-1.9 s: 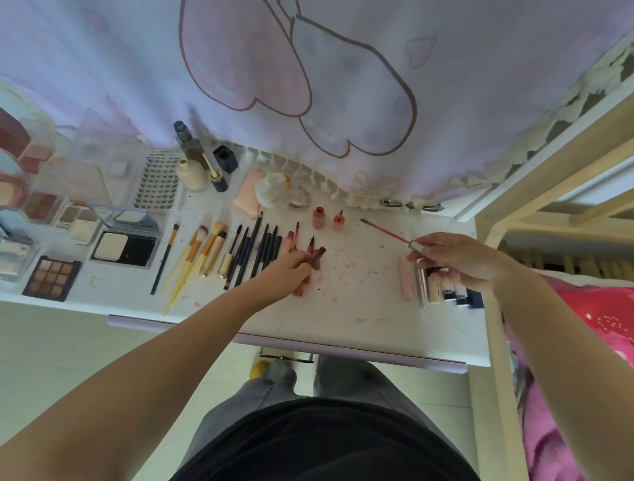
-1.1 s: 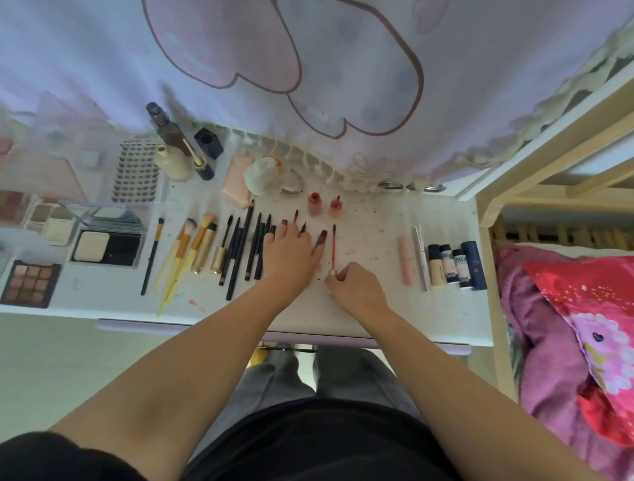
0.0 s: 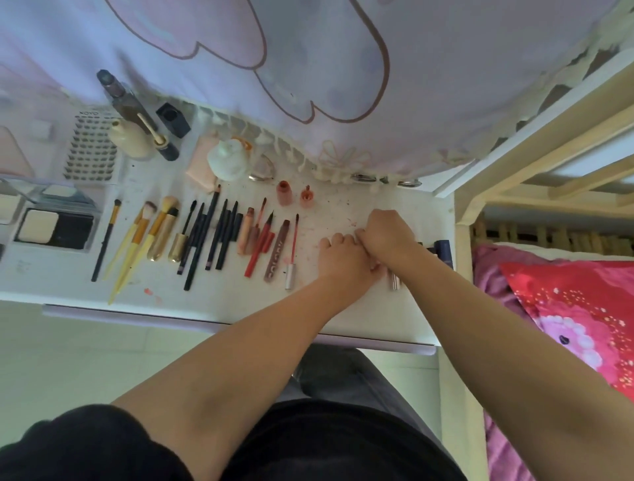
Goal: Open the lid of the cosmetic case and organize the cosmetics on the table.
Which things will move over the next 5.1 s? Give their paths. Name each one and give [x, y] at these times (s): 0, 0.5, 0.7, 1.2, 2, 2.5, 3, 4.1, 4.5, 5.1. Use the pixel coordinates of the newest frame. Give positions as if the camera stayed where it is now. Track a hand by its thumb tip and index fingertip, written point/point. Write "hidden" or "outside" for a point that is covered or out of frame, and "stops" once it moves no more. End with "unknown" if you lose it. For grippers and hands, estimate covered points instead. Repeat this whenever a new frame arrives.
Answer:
slim pink lipstick with silver neck: [374, 265] [329, 251] [322, 243] [298, 229] [323, 217] stops
pink lipstick cap: [360, 241] [345, 238] [341, 238] [350, 226] [344, 207] stops
silver mascara tube: [394, 281] [394, 281] [394, 281] [394, 281] [394, 281] [394, 281] [374, 247] [316, 307] [312, 310] [266, 267]
mascara wand with silver handle: [391, 234] [391, 234] [391, 234] [391, 234] [391, 234] [391, 234] [380, 221] [350, 291] [346, 293] [400, 244]
left hand: [376, 256]/[356, 244] [336, 243]/[324, 248] [325, 239]/[311, 254] [295, 238]/[295, 257] [324, 215]/[317, 211] [312, 228]/[301, 216] [374, 247]/[358, 245] [322, 295]/[315, 297] [317, 292]/[316, 311] [277, 261]/[281, 271]
right hand: [365, 229]/[371, 235] [335, 219]/[349, 236] [335, 216]/[346, 233] [346, 227]/[339, 227] [342, 208]/[342, 206] [380, 206]/[374, 203] [370, 213]/[374, 219] [345, 285]/[340, 285] [351, 283]/[351, 289] [408, 248]/[391, 245]

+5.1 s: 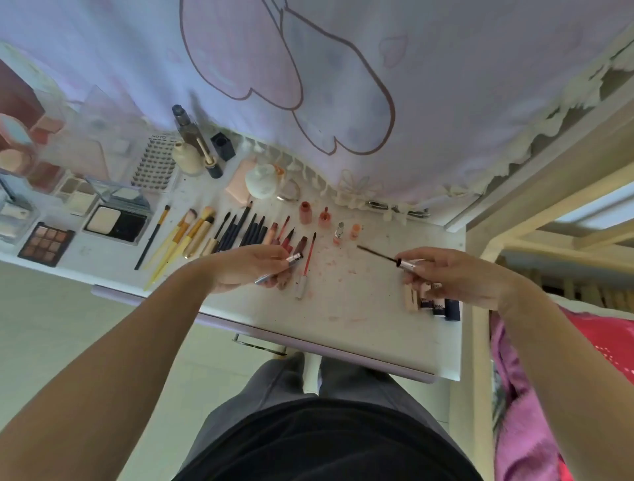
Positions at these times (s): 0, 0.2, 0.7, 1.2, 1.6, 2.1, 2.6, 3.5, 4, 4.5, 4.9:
silver mascara tube: [279, 268] [309, 258] [325, 247] [330, 247] stops
mascara wand with silver handle: [401, 263] [387, 244] [345, 250] stops
peach lip gloss bottle: [412, 298] [412, 298] [412, 298] [412, 298] [412, 298] [388, 288] [360, 276] [312, 295] [320, 271] stops
black lip gloss applicator cap: [410, 273] [410, 273] [410, 273] [410, 273] [410, 273] [393, 265] [373, 272] [390, 287] [358, 278] [342, 279] [341, 279]
left hand: [291, 268]/[293, 278] [316, 257]/[317, 255] [328, 249]/[327, 240] [330, 251]/[325, 237] [375, 286]/[373, 278] [388, 271]/[375, 264] [364, 276]/[362, 279] [320, 292]/[319, 297] [327, 276]/[324, 270] [324, 274]/[319, 266] [330, 309]/[327, 299]
right hand: [410, 270]/[395, 266] [382, 254]/[374, 252] [341, 257]/[340, 251] [336, 258]/[341, 248] [412, 249]/[405, 250] [389, 249]/[403, 260] [369, 265]/[364, 270] [388, 289]/[385, 284] [358, 284]/[358, 277] [340, 286]/[345, 277] [399, 276]/[397, 265]

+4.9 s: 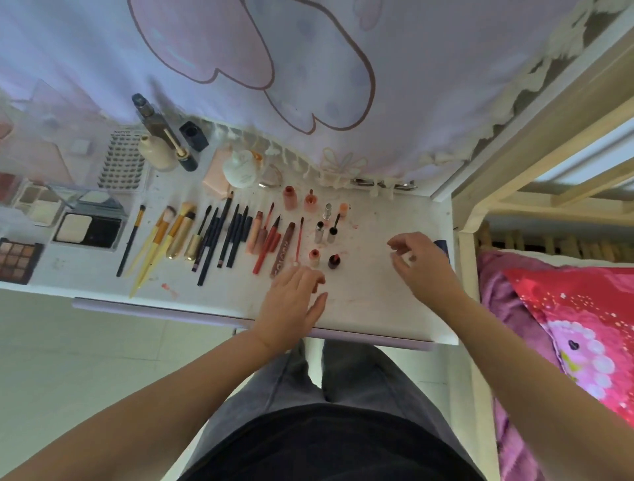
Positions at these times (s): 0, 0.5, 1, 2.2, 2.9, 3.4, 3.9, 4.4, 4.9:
pale pink lip tint bottle: [413, 264] [406, 260] [392, 254] [400, 290] [392, 255] [377, 229] stops
black and silver lip tint applicator cap: [412, 246] [406, 243] [400, 240] [414, 276] [443, 232] [394, 222] stops
pale pink lip tint bottle: [432, 272] [432, 272] [432, 272] [432, 272] [432, 272] [432, 272] [432, 272] [427, 264] [400, 257]
black and silver lip tint applicator cap: [430, 253] [430, 253] [430, 253] [430, 253] [430, 253] [430, 253] [430, 253] [422, 252] [412, 250]
left hand: [326, 292]/[322, 282] [389, 258]/[388, 261] [390, 251]/[387, 252] [402, 276]/[411, 299] [394, 250]/[395, 252] [379, 231]/[375, 227] [380, 245]/[365, 238] [429, 258]/[408, 256] [400, 256]/[392, 251]
right hand: [392, 251]/[388, 241] [398, 269]/[397, 243] [395, 225]/[395, 245] [413, 275]/[407, 275] [447, 231]/[438, 235] [396, 226]/[391, 217] [402, 225]/[395, 217] [418, 244]/[421, 240] [396, 235]/[411, 253]

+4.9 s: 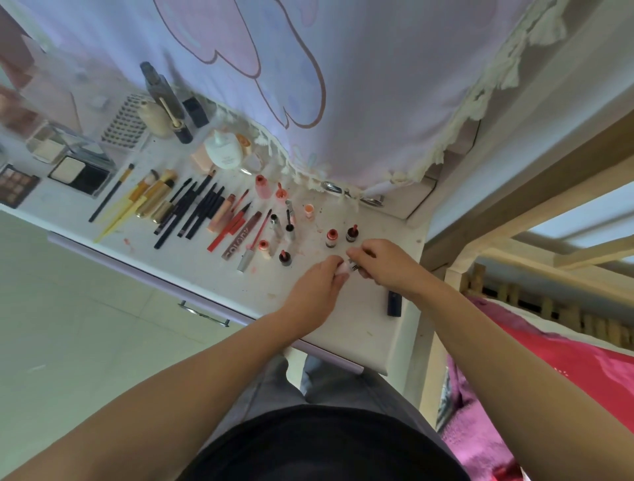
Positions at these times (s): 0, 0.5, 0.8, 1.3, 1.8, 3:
pale pink lip tint bottle: [343, 269] [334, 281] [327, 285] [317, 282] [314, 259] [314, 262]
black and silver lip tint applicator cap: [355, 264] [347, 278] [342, 283] [360, 278] [344, 258] [341, 265]
navy blue cosmetic tube: [394, 301] [394, 301] [394, 301] [394, 301] [394, 301] [363, 300]
left hand: [345, 268]/[343, 263] [340, 280]/[338, 281] [331, 284]/[328, 287] [321, 279]/[319, 279] [319, 260]/[317, 259] [369, 298]/[358, 296]
right hand: [346, 246]/[356, 268] [342, 266]/[346, 282] [340, 274]/[342, 286] [359, 270]/[346, 279] [339, 262]/[343, 254] [356, 272]/[366, 292]

